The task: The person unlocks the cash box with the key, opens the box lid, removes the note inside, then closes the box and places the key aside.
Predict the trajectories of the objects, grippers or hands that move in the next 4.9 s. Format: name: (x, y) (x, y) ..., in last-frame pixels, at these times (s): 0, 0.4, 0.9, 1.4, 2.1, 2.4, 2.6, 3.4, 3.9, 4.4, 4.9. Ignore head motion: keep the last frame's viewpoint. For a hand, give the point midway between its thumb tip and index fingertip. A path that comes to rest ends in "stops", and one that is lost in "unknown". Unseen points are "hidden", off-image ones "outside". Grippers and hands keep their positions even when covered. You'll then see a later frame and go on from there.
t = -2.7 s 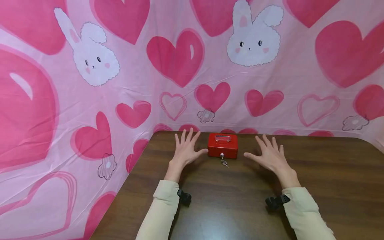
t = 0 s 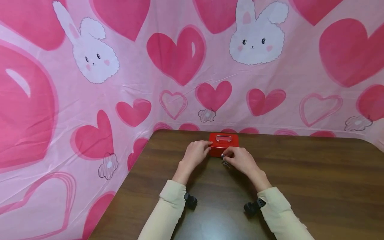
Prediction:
right hand: (224, 158) (222, 159) (223, 159) (225, 160) (225, 159) (226, 159) (228, 156) (240, 148) stops

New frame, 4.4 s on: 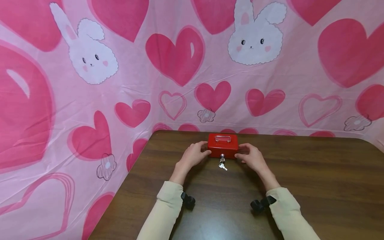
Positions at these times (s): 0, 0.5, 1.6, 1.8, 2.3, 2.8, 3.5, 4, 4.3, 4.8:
left hand: (210, 148) (210, 147) (209, 145) (210, 144) (210, 139) (209, 134) (210, 128) (211, 128) (210, 130) (209, 139)
right hand: (238, 151) (238, 151) (238, 150) (238, 148) (239, 144) (240, 137) (239, 130) (238, 130) (239, 133) (237, 142)

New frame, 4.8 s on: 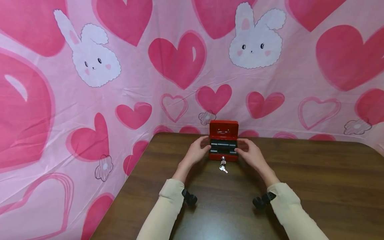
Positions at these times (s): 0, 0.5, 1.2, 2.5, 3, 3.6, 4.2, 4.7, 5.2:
black plastic coin tray: (223, 148) (223, 148) (223, 148) (223, 148) (223, 148) (223, 148) (225, 147) (233, 145) (241, 145)
left hand: (210, 142) (210, 148) (211, 151) stops
right hand: (238, 145) (236, 150) (234, 152) (233, 153) (233, 151) (233, 152) (235, 150) (244, 148) (253, 149)

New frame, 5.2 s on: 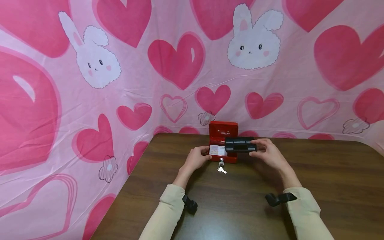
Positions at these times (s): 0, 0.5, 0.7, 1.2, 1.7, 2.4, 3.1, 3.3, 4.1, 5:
black plastic coin tray: (241, 145) (248, 145) (251, 146) (255, 148) (253, 149) (253, 148) (249, 148) stops
right hand: (252, 148) (260, 149) (263, 149) (266, 150) (266, 151) (267, 149) (255, 145) (251, 145) (233, 149) (226, 152)

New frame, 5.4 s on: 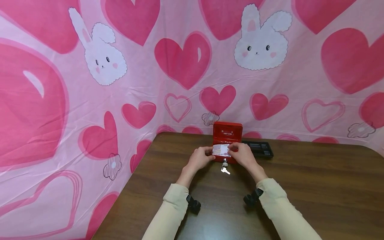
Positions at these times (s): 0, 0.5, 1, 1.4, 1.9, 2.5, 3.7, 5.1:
folded pink banknote: (221, 150) (221, 149) (221, 147) (223, 147) (228, 144) (235, 144) (255, 154) (258, 167)
right hand: (229, 151) (226, 149) (226, 148) (228, 145) (234, 142) (243, 143) (263, 151) (256, 154)

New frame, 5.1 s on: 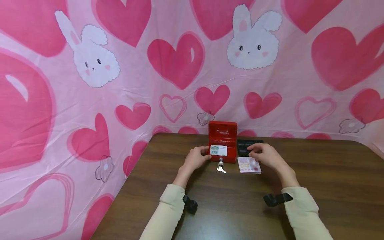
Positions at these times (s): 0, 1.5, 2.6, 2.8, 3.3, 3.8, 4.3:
folded green banknote: (218, 151) (218, 151) (217, 147) (219, 145) (227, 141) (242, 141) (253, 150)
right hand: (250, 153) (226, 151) (222, 145) (225, 144) (235, 139) (252, 139) (264, 148)

